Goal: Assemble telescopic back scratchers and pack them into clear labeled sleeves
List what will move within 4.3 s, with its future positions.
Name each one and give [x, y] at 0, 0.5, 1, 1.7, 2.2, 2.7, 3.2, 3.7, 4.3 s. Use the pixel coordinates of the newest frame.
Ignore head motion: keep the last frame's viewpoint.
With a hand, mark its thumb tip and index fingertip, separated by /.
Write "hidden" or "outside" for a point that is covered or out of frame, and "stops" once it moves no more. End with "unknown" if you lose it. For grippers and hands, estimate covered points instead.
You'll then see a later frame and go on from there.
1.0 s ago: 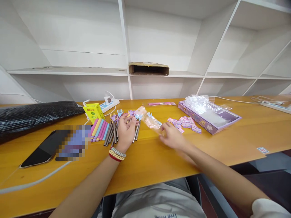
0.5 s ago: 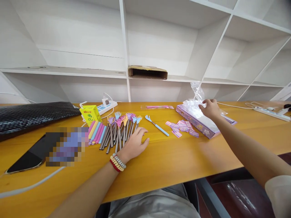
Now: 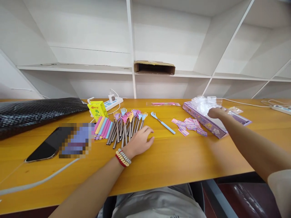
blue-claw telescopic back scratcher: [161, 122] [161, 123] [159, 136] [160, 139] [162, 140] [162, 138] [163, 132] [163, 126] [165, 124]
light blue handle grip: [169, 128] [168, 136] [168, 146] [163, 149] [156, 151] [154, 143] [154, 138] [150, 129] [148, 126]
left hand: [153, 137]/[154, 133] [153, 140]/[154, 137] [155, 142]/[155, 139] [159, 145]/[160, 139] [159, 146]/[159, 139] [156, 144]/[151, 144] [153, 140]/[150, 141] [148, 132]/[145, 131] [147, 128]/[145, 127]
right hand: [210, 112]/[210, 112] [161, 126]/[162, 125] [157, 134]/[157, 130] [160, 139]/[154, 137] [161, 139]/[156, 138] [160, 139]/[155, 136] [160, 135]/[155, 127] [161, 129]/[161, 114] [168, 117]/[167, 119]

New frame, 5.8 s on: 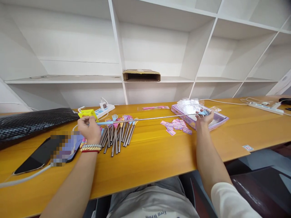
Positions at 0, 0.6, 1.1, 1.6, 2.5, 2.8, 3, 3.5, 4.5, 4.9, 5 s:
blue-claw telescopic back scratcher: [152, 118] [149, 118] [148, 124] [143, 127] [144, 131] [144, 132] [143, 132] [146, 129] [150, 128] stops
light blue handle grip: [111, 124] [113, 123] [132, 130] [133, 131] [135, 134] [135, 134] [135, 135] [137, 134] [142, 133] [144, 135] [144, 135]
right hand: [213, 111]/[206, 110] [193, 107]/[189, 108] [165, 113]/[160, 116] [155, 119]/[149, 123] [149, 129]/[152, 130] [148, 131]/[152, 130] [148, 132]/[152, 130] [149, 129]/[151, 127] [149, 128]/[149, 128] [147, 121]/[154, 127] [150, 117]/[154, 126]

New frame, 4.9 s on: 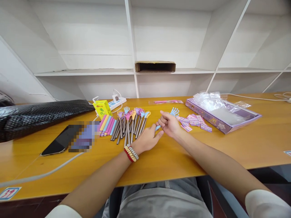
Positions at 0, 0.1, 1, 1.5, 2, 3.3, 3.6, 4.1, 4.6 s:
blue-claw telescopic back scratcher: [166, 120] [166, 120] [175, 119] [182, 113] [175, 112] [177, 109] [173, 109] [177, 108] [170, 108]
left hand: [161, 131]/[158, 131] [162, 132]/[157, 131] [159, 131]/[155, 133] [162, 131]/[159, 132] [159, 129]/[157, 131] [164, 135]/[163, 134] [158, 133]/[157, 128] [164, 135]/[162, 134] [162, 132]/[160, 130]
right hand: [162, 112]/[169, 120] [165, 109]/[169, 120] [183, 106]/[184, 112] [167, 113]/[175, 121] [167, 114]/[169, 118] [159, 116]/[170, 119] [162, 114]/[167, 118] [162, 114]/[171, 119] [161, 114]/[165, 116]

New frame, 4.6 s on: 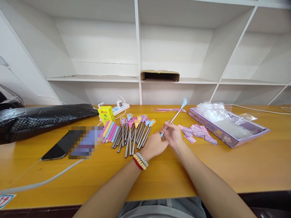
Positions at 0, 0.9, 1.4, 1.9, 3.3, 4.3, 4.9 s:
blue-claw telescopic back scratcher: [175, 117] [178, 119] [184, 119] [173, 113] [186, 118] [193, 119] [184, 118]
light blue handle grip: [161, 135] [161, 136] [164, 139] [162, 135] [166, 137] [160, 129] [162, 134]
left hand: [165, 142]/[163, 140] [165, 144]/[162, 143] [166, 145]/[165, 146] [168, 143]/[167, 138] [171, 141]/[166, 139] [162, 131]/[163, 132] [165, 137]/[161, 141]
right hand: [166, 123]/[169, 125] [164, 125]/[170, 128] [166, 126]/[175, 130] [167, 125]/[168, 122] [168, 125]/[177, 129] [190, 117]/[187, 123] [181, 114]/[176, 122]

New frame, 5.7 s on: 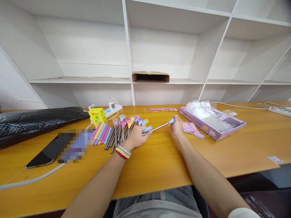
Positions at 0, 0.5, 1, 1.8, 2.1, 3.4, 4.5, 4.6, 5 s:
light blue handle grip: [147, 130] [155, 138] hidden hidden [124, 114] hidden hidden hidden [98, 129]
left hand: [151, 132]/[143, 136] [159, 140]/[153, 144] [130, 126]/[128, 126] [123, 125]/[118, 126] [125, 117]/[124, 118] [102, 126]/[97, 130] [100, 116]/[97, 120] [107, 117]/[103, 119] [145, 128]/[140, 125]
right hand: [176, 115]/[174, 118] [167, 118]/[167, 117] unknown

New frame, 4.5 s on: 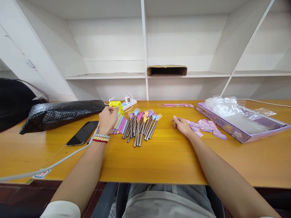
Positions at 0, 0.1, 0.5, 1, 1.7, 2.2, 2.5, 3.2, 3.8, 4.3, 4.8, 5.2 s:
pink back scratcher in clear labeled sleeve: [177, 105] [177, 105] [177, 105] [177, 105] [178, 105] [176, 106] [173, 103] [169, 112] [180, 115] [182, 117] [182, 116] [185, 115]
left hand: [118, 107]/[115, 111] [124, 108]/[120, 111] [159, 121]/[155, 118] [170, 136]/[165, 130] [171, 144]/[165, 136] [172, 144]/[165, 136] [169, 140]/[166, 134] [169, 128]/[167, 130] [166, 127]/[165, 121] [164, 125]/[164, 122] [165, 125]/[166, 120] [163, 123]/[163, 121]
right hand: [174, 116]/[172, 122] [174, 116]/[172, 122] [174, 116]/[172, 122] [171, 122]/[171, 122] [172, 111]/[169, 105] [173, 108]/[172, 107] [175, 107]/[171, 107] [170, 126]/[167, 112] [178, 114]/[179, 116] [182, 111]/[184, 116] [183, 112]/[181, 115] [188, 109]/[185, 113]

